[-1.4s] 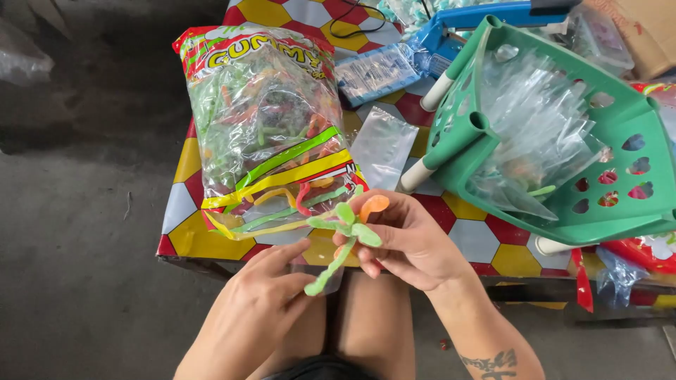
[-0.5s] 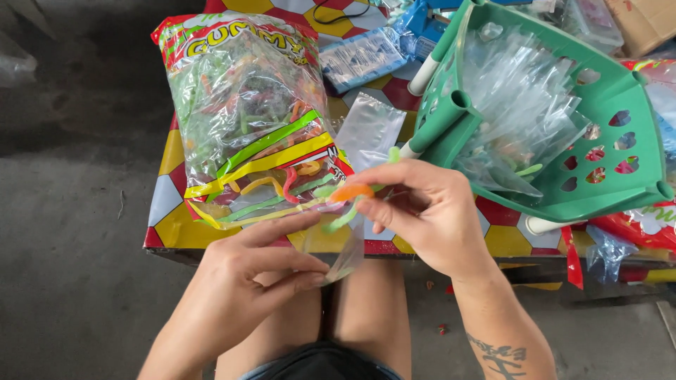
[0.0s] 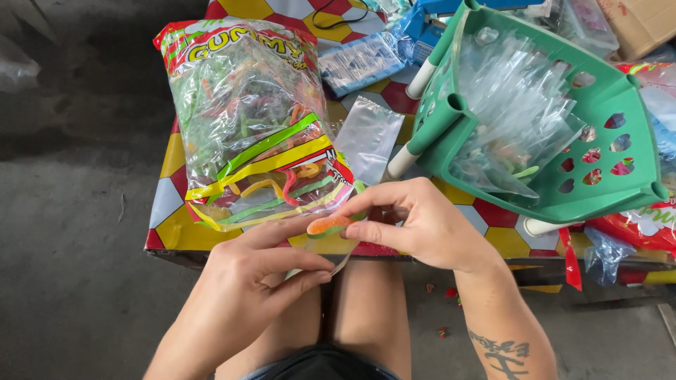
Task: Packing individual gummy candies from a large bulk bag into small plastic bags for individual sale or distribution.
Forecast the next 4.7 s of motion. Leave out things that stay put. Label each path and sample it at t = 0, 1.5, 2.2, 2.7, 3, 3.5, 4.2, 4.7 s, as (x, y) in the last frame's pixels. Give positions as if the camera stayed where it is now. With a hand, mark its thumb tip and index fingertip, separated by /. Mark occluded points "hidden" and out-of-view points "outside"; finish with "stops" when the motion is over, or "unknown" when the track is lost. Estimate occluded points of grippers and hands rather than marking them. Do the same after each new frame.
small clear plastic bag: (330, 253) (254, 273) (256, 262) (260, 260) (272, 263) (300, 266) (294, 270) (297, 265)
bunch of green and orange gummy worms: (331, 226) (260, 276) (256, 269) (262, 267) hidden hidden hidden hidden
bunch of red and yellow gummy worms: (278, 188) (264, 200) (250, 196) (240, 201) (282, 237) (298, 251) (288, 269) (290, 261)
left hand: (324, 277)/(331, 272) (250, 309)/(251, 298) (259, 290)/(259, 284) (262, 286)/(265, 282) (290, 276)/(293, 265) (308, 288)/(312, 277) (288, 296)/(296, 287) (301, 276)/(301, 270)
right hand: (345, 229)/(329, 222) (280, 199)/(275, 192) (243, 192)/(242, 188) (256, 191)/(276, 207) (285, 241)/(291, 225) (325, 262)/(324, 262) (284, 173)/(287, 156) (311, 208)/(311, 189)

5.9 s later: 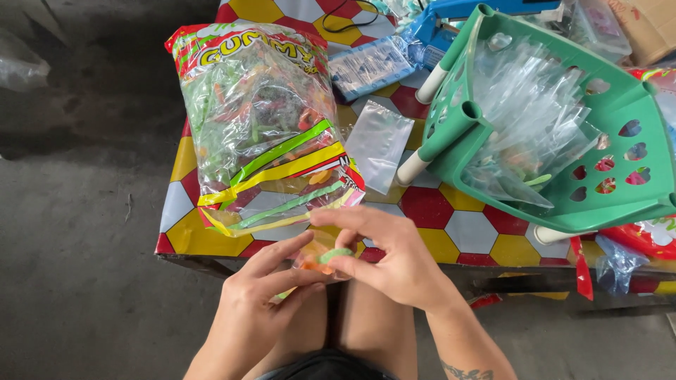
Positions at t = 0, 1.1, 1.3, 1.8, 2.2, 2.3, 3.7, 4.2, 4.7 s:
small clear plastic bag: (315, 266) (442, 294) (579, 206) (531, 180) (532, 174) (530, 191) stops
small clear plastic bag: hidden hidden hidden (383, 142) (399, 168) (415, 174) (310, 273) (230, 289) (283, 283)
bunch of orange and green gummy worms: (325, 260) (562, 209) (599, 201) (533, 196) (535, 187) (549, 187) hidden hidden hidden
left hand: (317, 284)/(325, 277) (300, 249)/(316, 220) (311, 262)/(329, 242) (370, 193)/(379, 169) (388, 198)/(396, 196) (412, 194)/(413, 194) (251, 305)/(271, 287) (188, 352)/(212, 320) (266, 327)/(268, 316)
right hand: (329, 257)/(319, 219) (474, 298)/(465, 288) (602, 214)/(609, 202) (535, 200)/(578, 164) (532, 192)/(602, 147) (576, 194)/(661, 160) (347, 291)/(345, 288) (290, 171)/(298, 135) (332, 204)/(319, 199)

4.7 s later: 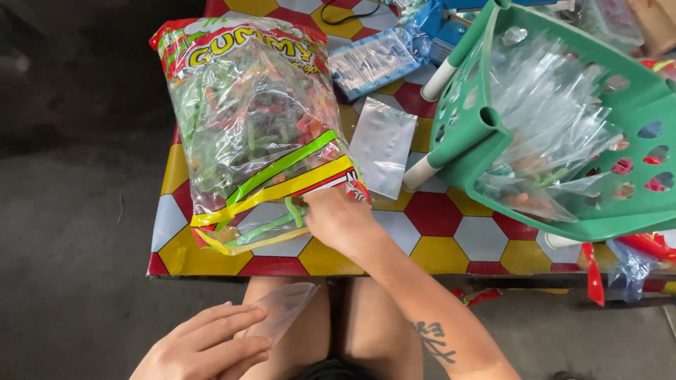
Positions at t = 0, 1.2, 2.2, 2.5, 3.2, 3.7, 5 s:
small clear plastic bag: (280, 313) (351, 290) (364, 308) (372, 285) (307, 296) stops
bunch of orange gummy worms: hidden (365, 256) (370, 267) (369, 263) (298, 293) (290, 298) (312, 301)
green gummy worm: (294, 211) (294, 211) (294, 211) (294, 211) (294, 211) (275, 209) (289, 302)
left hand: (262, 359)/(264, 346) (356, 311)/(357, 308) (358, 275)/(365, 263) (356, 306)/(362, 299) (306, 328)/(305, 322) (298, 325)/(298, 319) (299, 328)/(302, 318)
right hand: (330, 214)/(317, 208) (367, 267)/(352, 243) (370, 244)/(369, 253) (371, 247)/(372, 271) (295, 216)/(296, 184) (294, 198)/(303, 208) (314, 228)/(287, 227)

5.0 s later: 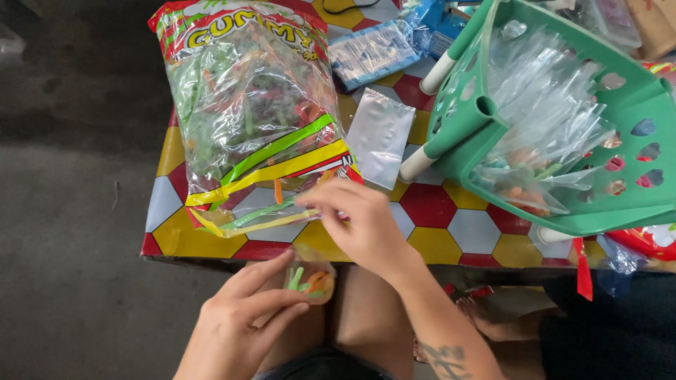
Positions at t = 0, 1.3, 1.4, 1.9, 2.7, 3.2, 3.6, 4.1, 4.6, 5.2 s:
small clear plastic bag: (309, 278) (299, 273) (288, 273) (300, 278) (300, 273) (297, 274) (299, 274) (299, 278) (328, 276) (351, 268)
bunch of orange gummy worms: (318, 282) (294, 276) (288, 275) (296, 284) (299, 278) (294, 278) (296, 277) hidden hidden hidden
green gummy worm: (297, 280) (281, 271) (278, 269) hidden hidden hidden hidden hidden hidden hidden
green gummy worm: hidden (299, 193) (298, 246) (291, 275) (289, 275) (286, 275) (286, 275) hidden hidden hidden
bunch of orange and yellow gummy worms: hidden hidden hidden hidden (312, 192) (314, 190) (316, 191) (314, 212) (342, 246) (346, 275)
left hand: (305, 307)/(308, 298) (298, 297)/(299, 290) (298, 297)/(298, 290) (301, 302)/(301, 297) (302, 298)/(302, 295) (300, 300)/(297, 296) (301, 298)/(299, 295) (309, 262)/(314, 260) (332, 305)/(336, 304) (339, 305)/(346, 296)
right hand: (321, 210)/(294, 208) (299, 209)/(304, 207) (298, 262)/(303, 259) (333, 197)/(325, 191) (307, 211)/(322, 182) (317, 198)/(324, 178) (326, 195)/(332, 178) (337, 204)/(336, 193) (361, 235)/(353, 227) (425, 252)/(408, 215)

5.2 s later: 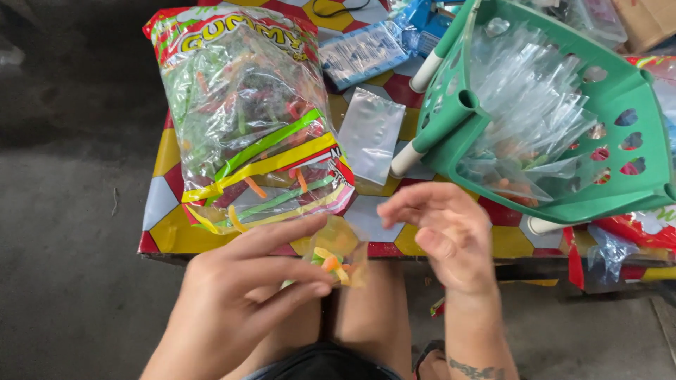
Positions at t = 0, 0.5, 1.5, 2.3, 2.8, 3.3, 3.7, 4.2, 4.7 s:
small clear plastic bag: (336, 256) (336, 272) outside (573, 183) (524, 166) (519, 172) (534, 192) stops
bunch of orange and yellow gummy worms: (332, 264) (346, 279) (659, 243) hidden hidden hidden hidden hidden hidden
left hand: (325, 292)/(333, 284) (338, 305)/(340, 297) (540, 192)/(545, 195) (581, 200)/(580, 197) (520, 204)/(530, 204) (504, 204)/(510, 210) (496, 231)/(514, 224) (358, 187)/(366, 194) (397, 168)/(405, 163)
right hand: (406, 239)/(391, 206) (331, 324)/(321, 286) (603, 235)/(648, 220) (566, 200)/(599, 157) (583, 128)/(559, 136) (601, 95)/(555, 117) (661, 165)/outside (506, 307)/(507, 294) (465, 296)/(456, 289)

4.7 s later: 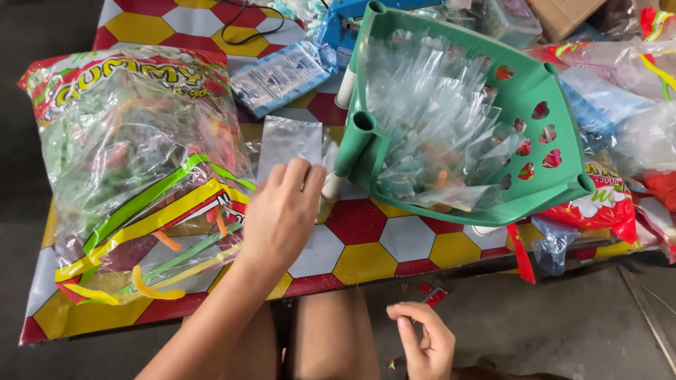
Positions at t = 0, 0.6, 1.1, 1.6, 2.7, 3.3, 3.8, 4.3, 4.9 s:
small clear plastic bag: (296, 164) (297, 379) outside outside (168, 379) (173, 362) (213, 362) (215, 378) (187, 355)
bunch of green, red and orange gummy worms: hidden hidden hidden hidden (216, 230) (170, 271) (194, 349) (187, 356) (181, 363)
left hand: (312, 194)/(318, 188) outside unknown
right hand: (404, 318)/(395, 311) outside/(301, 370) (186, 294)/(175, 287) (163, 292)/(163, 281) (193, 232)/(210, 219) (184, 269)/(169, 259) (207, 340)/(198, 340) outside (176, 225)/(181, 229)

